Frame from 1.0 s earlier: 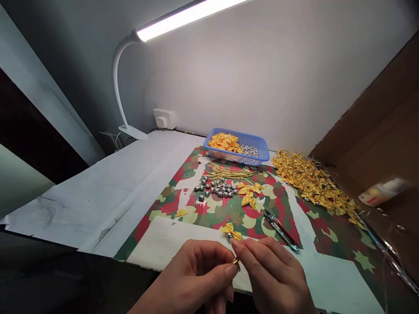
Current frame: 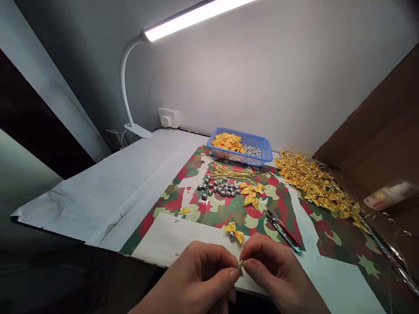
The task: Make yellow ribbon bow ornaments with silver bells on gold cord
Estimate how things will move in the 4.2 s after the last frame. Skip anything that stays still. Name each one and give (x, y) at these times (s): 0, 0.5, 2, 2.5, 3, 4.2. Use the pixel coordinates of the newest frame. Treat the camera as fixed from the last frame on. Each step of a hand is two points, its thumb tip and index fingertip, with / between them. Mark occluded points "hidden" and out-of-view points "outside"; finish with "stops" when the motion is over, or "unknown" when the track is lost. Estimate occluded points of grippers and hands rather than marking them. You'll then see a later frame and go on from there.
gold cord: (240, 265) (240, 262) (239, 270) (241, 253) (243, 252) (242, 238)
left hand: (249, 271)/(244, 289) (243, 259)/(242, 271) (235, 273)/(239, 287) (240, 251)/(242, 270) (238, 253)/(244, 271) (236, 235)/(241, 254)

